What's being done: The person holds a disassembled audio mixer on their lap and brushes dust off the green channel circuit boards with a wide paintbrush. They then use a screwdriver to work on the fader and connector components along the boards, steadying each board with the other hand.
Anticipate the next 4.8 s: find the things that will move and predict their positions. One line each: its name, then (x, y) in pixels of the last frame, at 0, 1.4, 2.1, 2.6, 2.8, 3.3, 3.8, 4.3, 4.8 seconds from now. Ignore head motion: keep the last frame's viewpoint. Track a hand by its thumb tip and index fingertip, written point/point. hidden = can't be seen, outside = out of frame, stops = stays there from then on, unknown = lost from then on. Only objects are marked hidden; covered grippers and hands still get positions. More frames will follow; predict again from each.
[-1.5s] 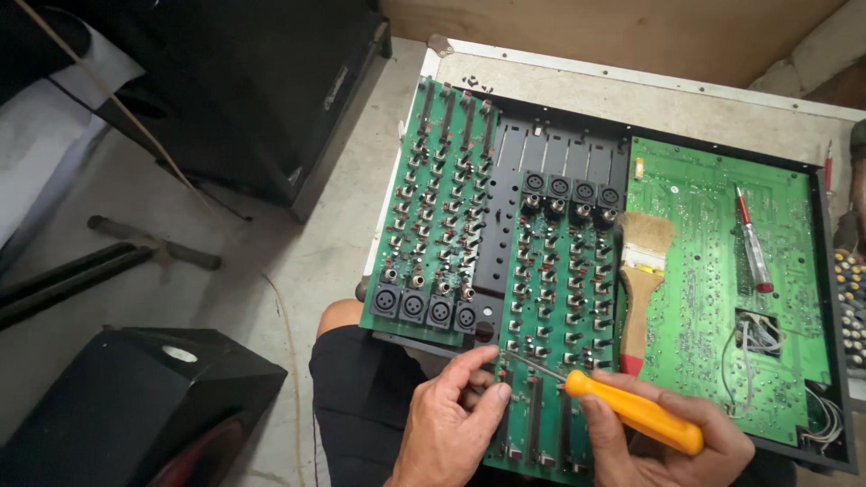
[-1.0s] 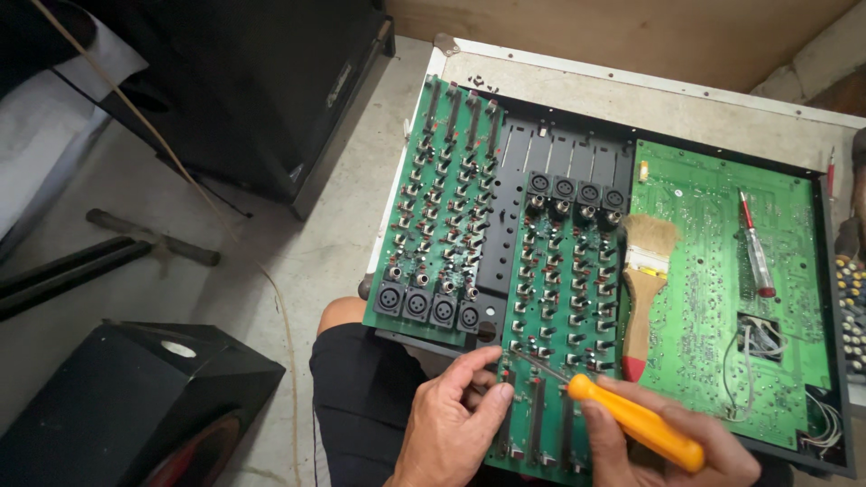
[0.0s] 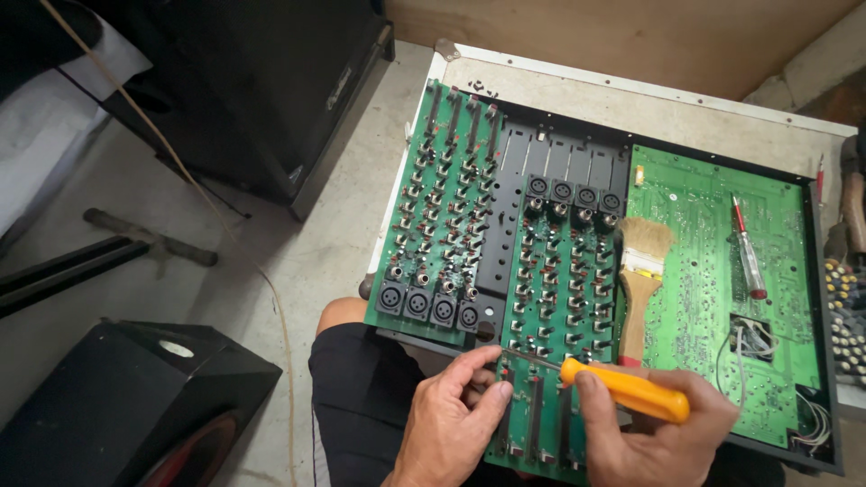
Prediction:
yellow-handled screwdriver: (599, 381) (604, 393) (599, 392) (623, 405) (620, 405) (598, 401) stops
right hand: (593, 376)/(670, 373) (595, 392)/(670, 384) (590, 390)/(662, 381) (622, 405)/(691, 405) (619, 406)/(689, 407) (595, 404)/(663, 397) (587, 402)/(657, 397) (593, 402)/(663, 402) (587, 402)/(655, 394)

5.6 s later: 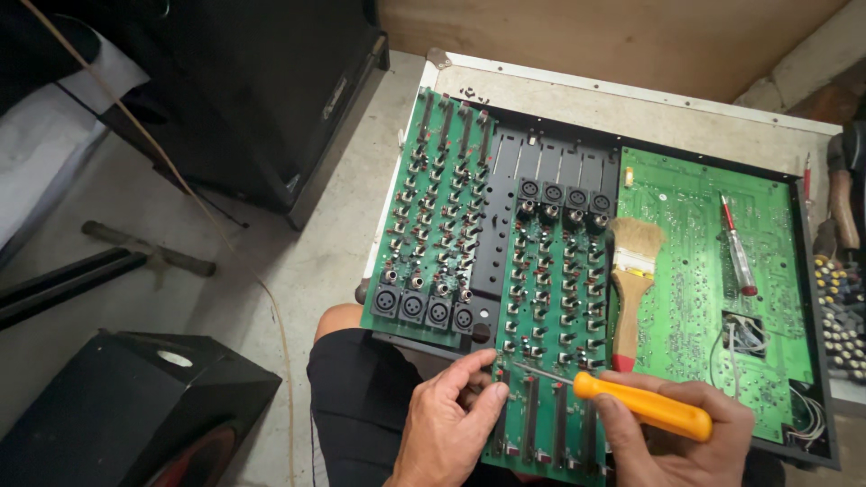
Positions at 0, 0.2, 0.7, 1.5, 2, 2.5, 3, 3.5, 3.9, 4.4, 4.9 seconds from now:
yellow-handled screwdriver: (613, 395) (602, 391) (596, 381) (635, 392) (631, 403) (610, 388) (600, 405) (637, 410) (635, 402) (633, 397) (627, 390)
right hand: (610, 396)/(679, 386) (597, 397)/(665, 380) (596, 385)/(654, 364) (630, 389)/(704, 384) (623, 402)/(700, 396) (604, 391)/(672, 376) (588, 403)/(616, 401) (634, 405)/(694, 406) (630, 401)/(712, 400) (631, 397)/(707, 389) (623, 393)/(697, 379)

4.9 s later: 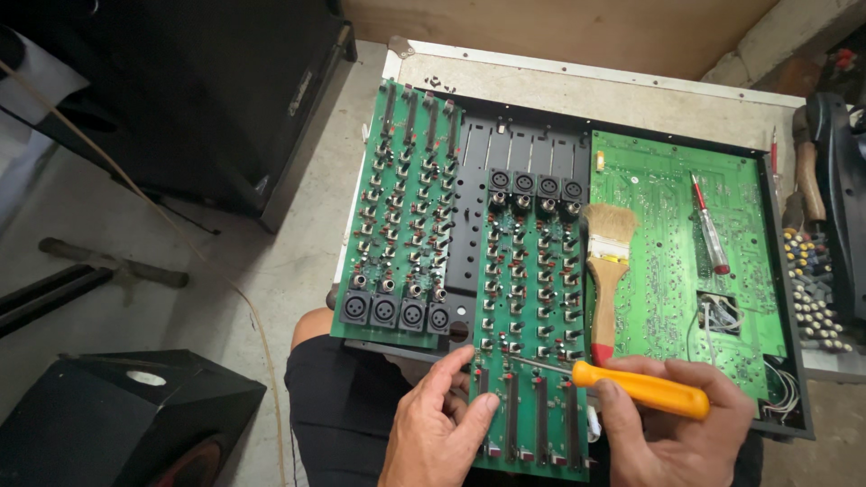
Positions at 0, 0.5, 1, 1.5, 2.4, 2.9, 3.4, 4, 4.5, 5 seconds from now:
yellow-handled screwdriver: (610, 381) (606, 378) (600, 370) (594, 380) (571, 340) (558, 336) (569, 390) (599, 389) (611, 392) (607, 387)
right hand: (607, 385)/(680, 367) (601, 378)/(671, 361) (598, 371)/(663, 352) (588, 380)/(650, 366) (558, 345)/(611, 301) (545, 343)/(593, 292) (552, 388)/(606, 374) (592, 386)/(666, 389) (614, 389)/(683, 379) (608, 385)/(676, 374)

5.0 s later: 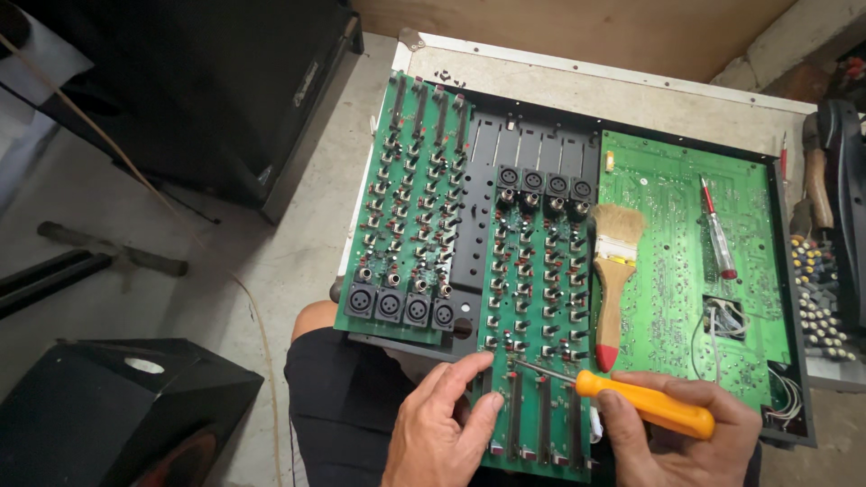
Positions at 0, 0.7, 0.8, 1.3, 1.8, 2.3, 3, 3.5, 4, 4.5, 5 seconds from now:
yellow-handled screwdriver: (614, 394) (614, 371) (614, 371) (640, 385) (614, 383) (615, 386) (610, 385) (605, 369) (642, 389) (628, 390) (627, 381)
right hand: (616, 392)/(687, 383) (622, 369)/(676, 355) (623, 369)/(673, 355) (653, 387)/(712, 382) (623, 385)/(683, 374) (616, 392)/(681, 377) (617, 390)/(676, 376) (610, 373)/(662, 348) (647, 393)/(713, 384) (634, 394)/(695, 381) (632, 384)/(691, 364)

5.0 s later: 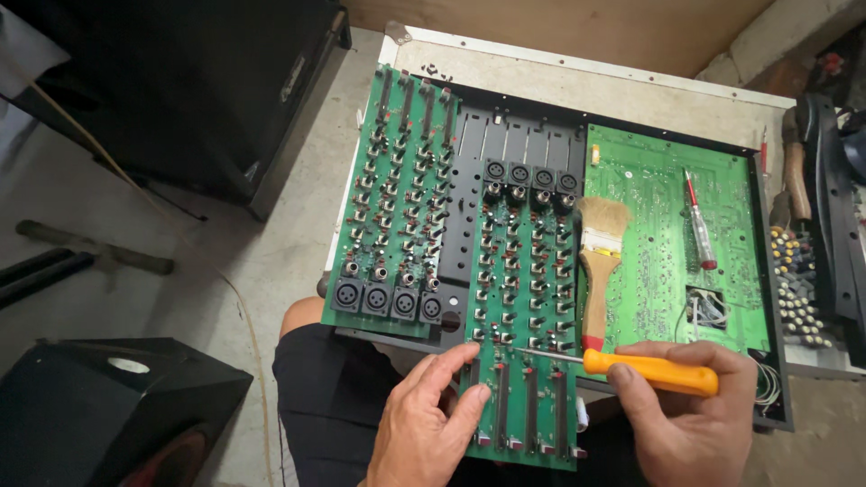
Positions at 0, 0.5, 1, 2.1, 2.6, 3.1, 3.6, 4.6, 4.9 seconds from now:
yellow-handled screwdriver: (618, 367) (622, 346) (597, 345) (657, 376) (636, 380) (633, 375) (629, 373) (626, 378) (626, 368)
right hand: (624, 370)/(682, 349) (619, 346)/(680, 315) (602, 352)/(652, 317) (679, 381)/(711, 375) (644, 381)/(705, 369) (641, 374)/(699, 361) (634, 371)/(690, 357) (633, 377)/(687, 366) (635, 364)/(686, 351)

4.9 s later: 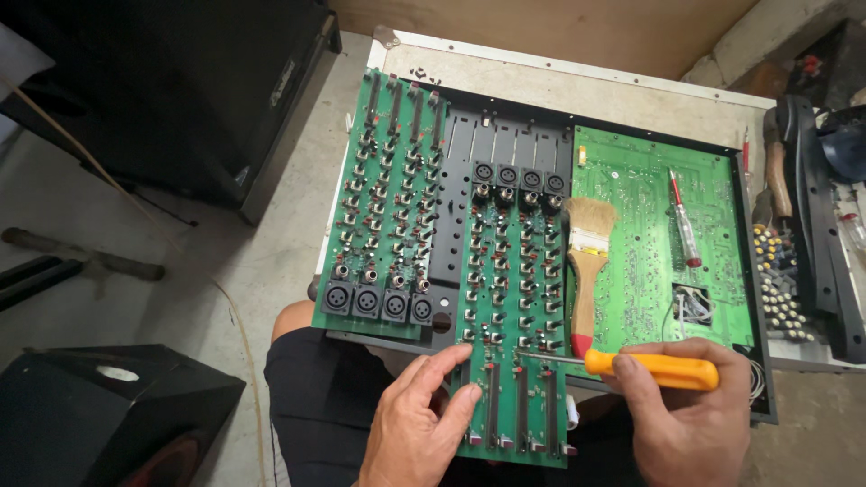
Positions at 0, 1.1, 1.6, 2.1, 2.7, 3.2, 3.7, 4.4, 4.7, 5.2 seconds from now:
yellow-handled screwdriver: (618, 365) (629, 383) (620, 383) (601, 417) (612, 394) (675, 395) (652, 385) (607, 396) (600, 389) (624, 379)
left hand: (475, 392)/(466, 348) (504, 417)/(478, 358) (502, 419)/(476, 359) (501, 420)/(477, 361) (500, 424)/(476, 364) (497, 426)/(473, 364) (497, 424)/(474, 363) (499, 423)/(476, 362) (505, 423)/(479, 367) (506, 417)/(481, 365)
right hand: (627, 360)/(678, 347) (633, 383)/(690, 372) (620, 384)/(676, 370) (585, 408)/(655, 411) (608, 389)/(668, 379) (642, 377)/(675, 371) (651, 378)/(657, 373) (593, 396)/(611, 380) (584, 387)/(593, 393) (605, 382)/(628, 385)

